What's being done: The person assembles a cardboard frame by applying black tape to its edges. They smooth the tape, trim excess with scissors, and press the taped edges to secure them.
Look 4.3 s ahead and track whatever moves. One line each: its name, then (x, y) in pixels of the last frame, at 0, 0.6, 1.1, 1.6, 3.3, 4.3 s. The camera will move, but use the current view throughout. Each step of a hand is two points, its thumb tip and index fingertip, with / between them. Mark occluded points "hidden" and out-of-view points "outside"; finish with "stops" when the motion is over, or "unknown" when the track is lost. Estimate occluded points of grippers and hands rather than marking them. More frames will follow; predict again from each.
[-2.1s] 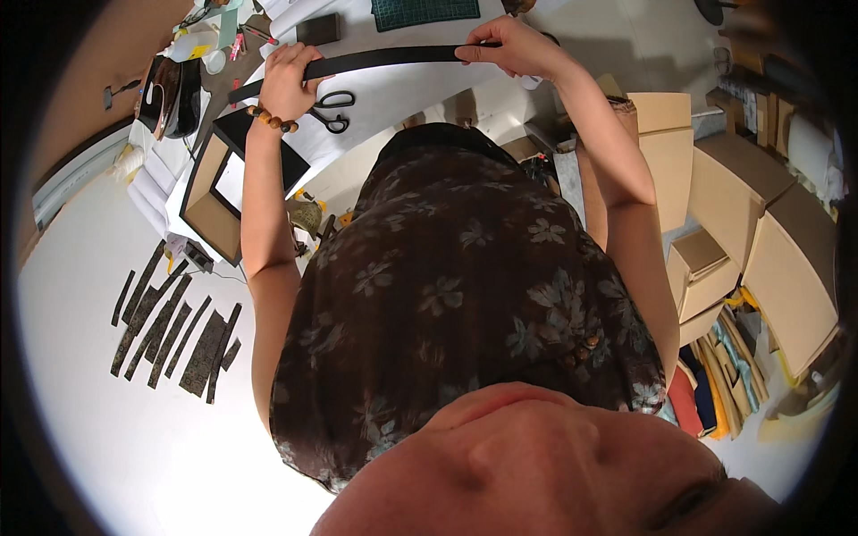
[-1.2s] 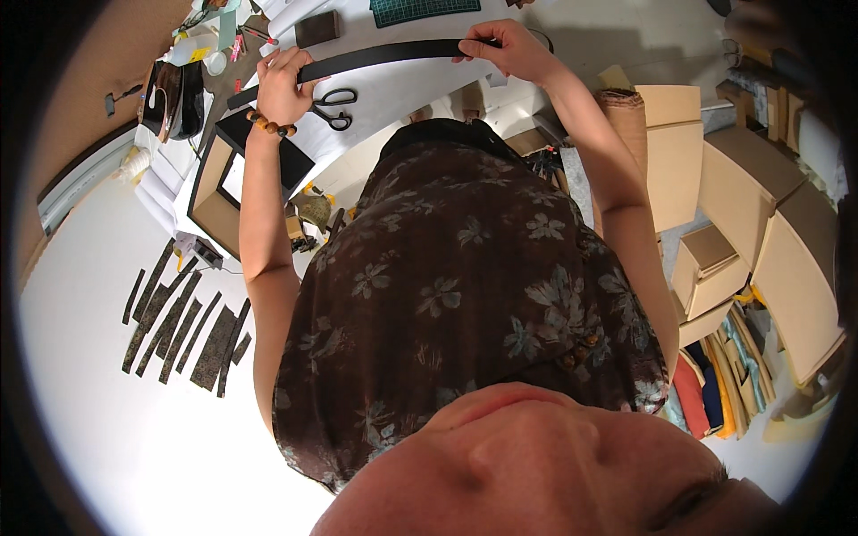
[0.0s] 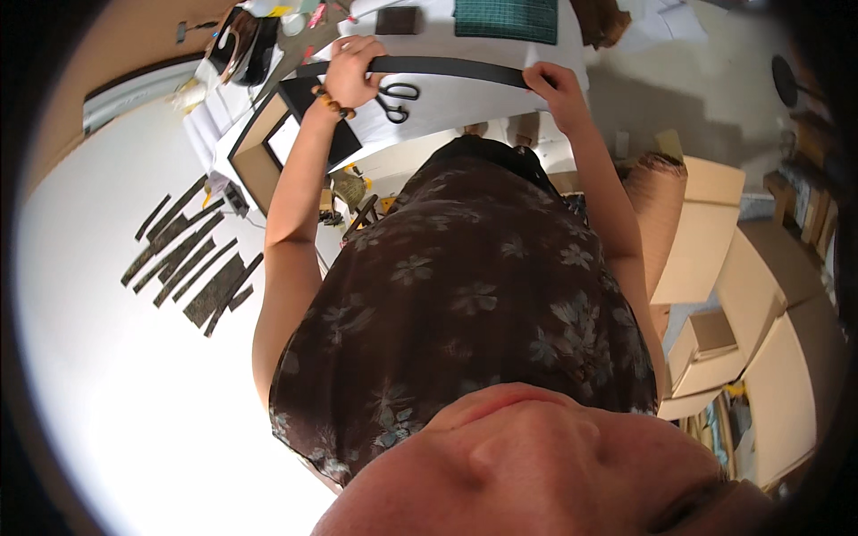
cardboard panel with black edges: (436, 67) (424, 64) (404, 61) (408, 62) (403, 68) (469, 71)
long black tape strip: (440, 66) (426, 62) (400, 59) (407, 60) (405, 65) (471, 66)
left hand: (380, 70)/(382, 56) (376, 71)/(380, 56) (279, 71)/(301, 56) (297, 65)/(302, 60) (481, 75)/(464, 41) (458, 70)/(476, 55)
right hand: (523, 72)/(525, 85) (526, 70)/(526, 79) (516, 68)/(517, 77) (516, 69)/(520, 79) (505, 69)/(504, 79) (501, 78)/(507, 89)

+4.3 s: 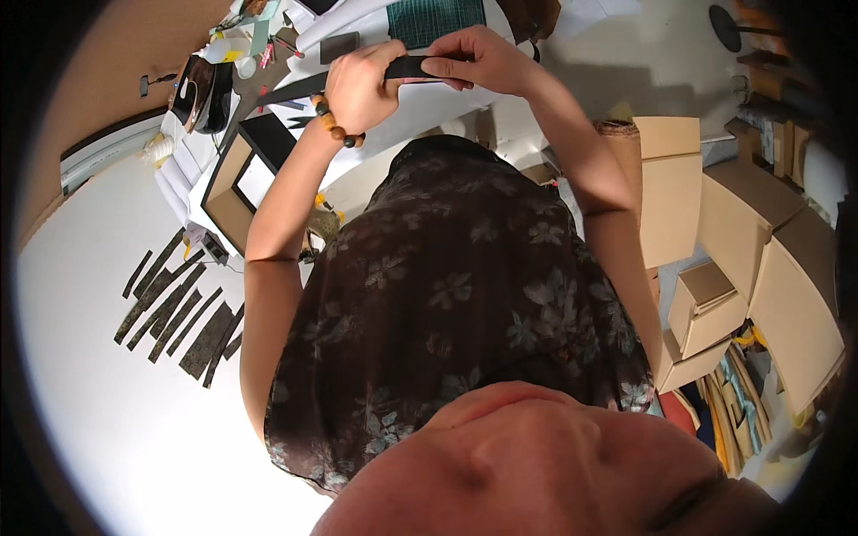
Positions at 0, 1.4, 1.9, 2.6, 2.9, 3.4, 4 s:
cardboard panel with black edges: (399, 72) (379, 71) (369, 75) (377, 71) (376, 74) (371, 74) (367, 74)
long black tape strip: (399, 67) (358, 53) (350, 53) (364, 51) (366, 61) (360, 60) (359, 63)
left hand: (390, 75)/(402, 57) (306, 93)/(299, 73) (311, 87)/(289, 63) (315, 84)/(304, 81) (319, 91)/(305, 89) stops
right hand: (425, 69)/(435, 80) (601, 32)/(617, 14) (429, 22)/outside (455, 24)/(482, 24) (453, 39)/(471, 39) (432, 38)/(475, 50) (444, 37)/(470, 56)

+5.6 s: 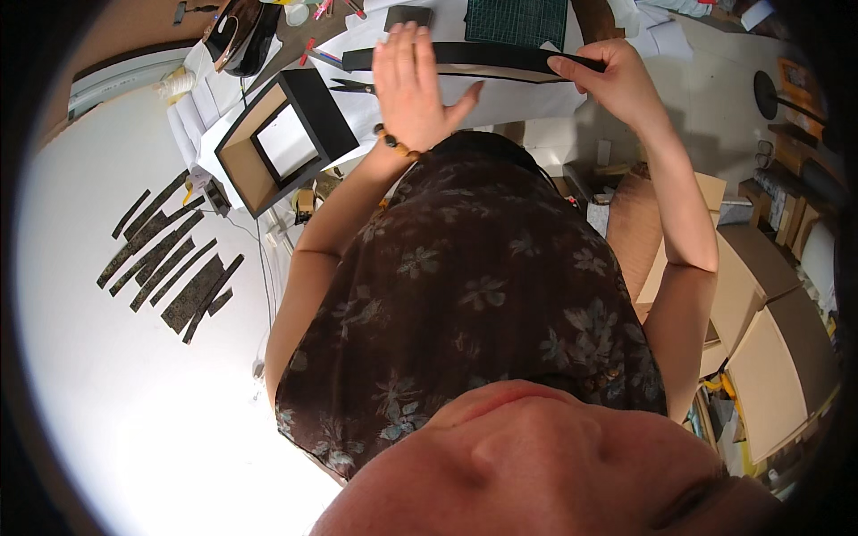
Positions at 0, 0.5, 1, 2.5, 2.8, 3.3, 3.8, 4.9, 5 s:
cardboard panel with black edges: (472, 70) (476, 68) (488, 73) (474, 70) (475, 69) (496, 74) (469, 75) (449, 44) (441, 54)
long black tape strip: (472, 54) (473, 50) (485, 55) (499, 57) (503, 56) (516, 60) (470, 50) hidden hidden
left hand: (479, 84)/(428, 32) (474, 71)/(450, 33) (509, 94)/(475, 31) (548, 105)/(560, 64) (548, 108)/(563, 66) (531, 93)/(531, 44) (477, 78)/(471, 37) (370, 105)/(320, 86) (433, 138)/(407, 103)
right hand: (552, 66)/(572, 84) (550, 59)/(572, 79) (542, 66)/(563, 82) (662, 122)/(663, 112) (589, 73)/(609, 51) (555, 63)/(587, 49) (477, 62)/(482, 52) (496, 11)/(499, 10) outside

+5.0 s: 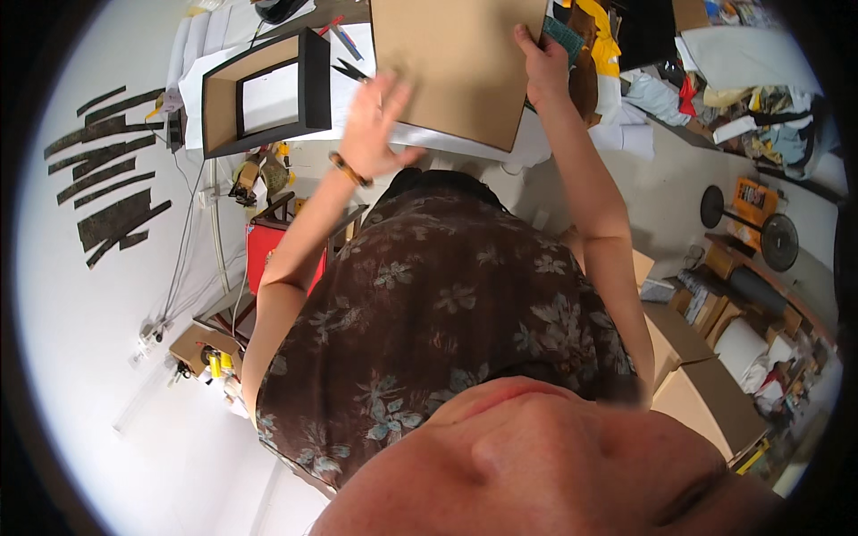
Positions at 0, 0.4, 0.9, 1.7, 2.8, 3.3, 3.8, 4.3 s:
cardboard panel with black edges: (453, 64) (340, 43) (188, 109) (198, 127) stops
black scissors: (354, 72) (354, 72) (371, 86) (420, 99) (404, 84) stops
left hand: (411, 133)/(409, 87) (289, 94)/(288, 68) (142, 186)/(118, 182) (145, 194)/(101, 184) stops
right hand: (520, 28)/(515, 30) outside (386, 113)/(393, 98) (437, 143)/(435, 140) (423, 121)/(418, 121) stops

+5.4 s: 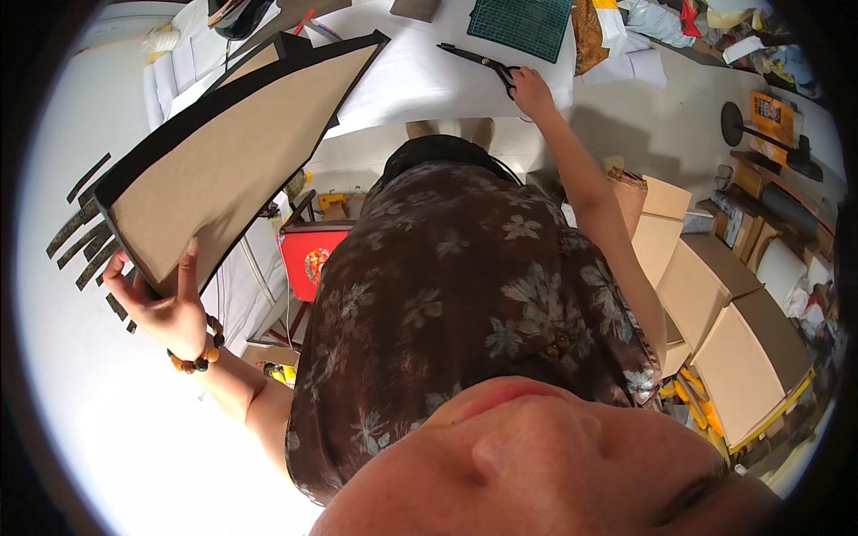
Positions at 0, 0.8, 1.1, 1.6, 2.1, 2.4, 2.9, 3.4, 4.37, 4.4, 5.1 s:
cardboard panel with black edges: (235, 161) (253, 144) (252, 127) (223, 231) (241, 264) (239, 284) (279, 296) (255, 291) (155, 122) (156, 116) outside
black scissors: (488, 64) (494, 66) (494, 66) (494, 66) hidden hidden hidden hidden (543, 35) (540, 36) outside
small black tape offcut: hidden (596, 95) (586, 107) (406, 36) (227, 96) (222, 132) (219, 162) hidden hidden hidden hidden
left hand: (184, 246)/(131, 245) (179, 240)/(127, 237) (177, 227)/(119, 222) (203, 304)/(163, 310) (242, 321)/(210, 325) (260, 336)/(232, 349) (307, 338)/(290, 363) (280, 335)/(261, 359) (125, 212)/(98, 216) (128, 203)/(101, 206) (216, 37)/(173, 38)
right hand: (514, 86)/(513, 72) (596, 100)/(598, 98) (593, 109)/(591, 107) (410, 40)/(408, 38) (231, 88)/(225, 95) (186, 159)/(191, 150) (220, 157)/(221, 153) (200, 171)/(201, 171) (550, 43)/(550, 39) (556, 44)/(558, 40) (524, 36)/(520, 11)

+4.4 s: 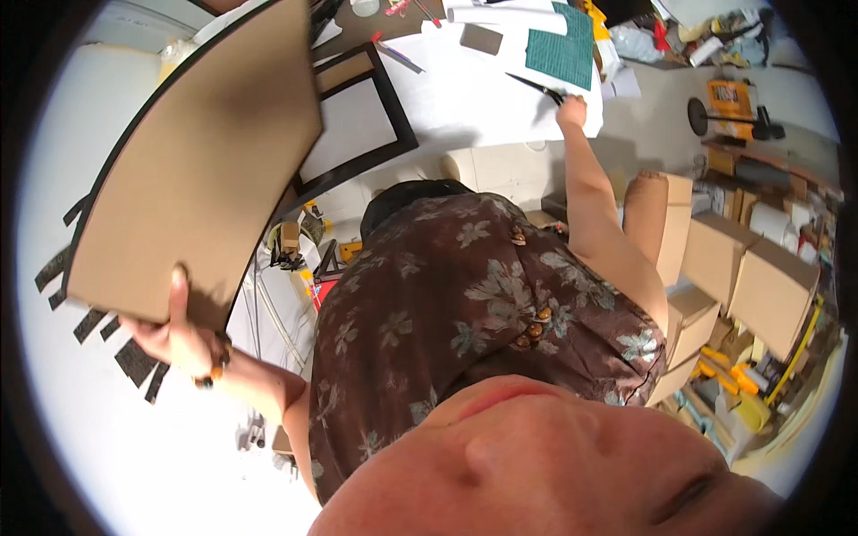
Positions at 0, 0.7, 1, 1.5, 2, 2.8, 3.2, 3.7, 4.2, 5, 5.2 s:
cardboard panel with black edges: (194, 167) (346, 42) (363, 48) (370, 68) (377, 83) (396, 46) (426, 34) (452, 39) (460, 40) (364, 92) (391, 96)
black scissors: (547, 91) (557, 83) (487, 91) (477, 98) (506, 104) (478, 97) (475, 82) (485, 82) (533, 84) (492, 120) (492, 120)
left hand: (171, 272)/(131, 271) (293, 102)/(233, 86) (312, 105)/(254, 85) (324, 124)/(265, 105) (321, 133)/(265, 105) (337, 108)/(268, 95) (375, 95)/(298, 80) (394, 98)/(320, 79) (399, 96)/(323, 72) (303, 156)/(240, 128) (325, 154)/(266, 120)
right hand: (563, 105)/(565, 100) (563, 139)/(564, 112) (557, 172)/(501, 140) (558, 185)/(494, 148) (595, 182)/(536, 159) (486, 180)/(516, 145) (475, 164)/(512, 138) (487, 159)/(522, 141) (510, 150)/(549, 140) (520, 28)/(523, 26) outside

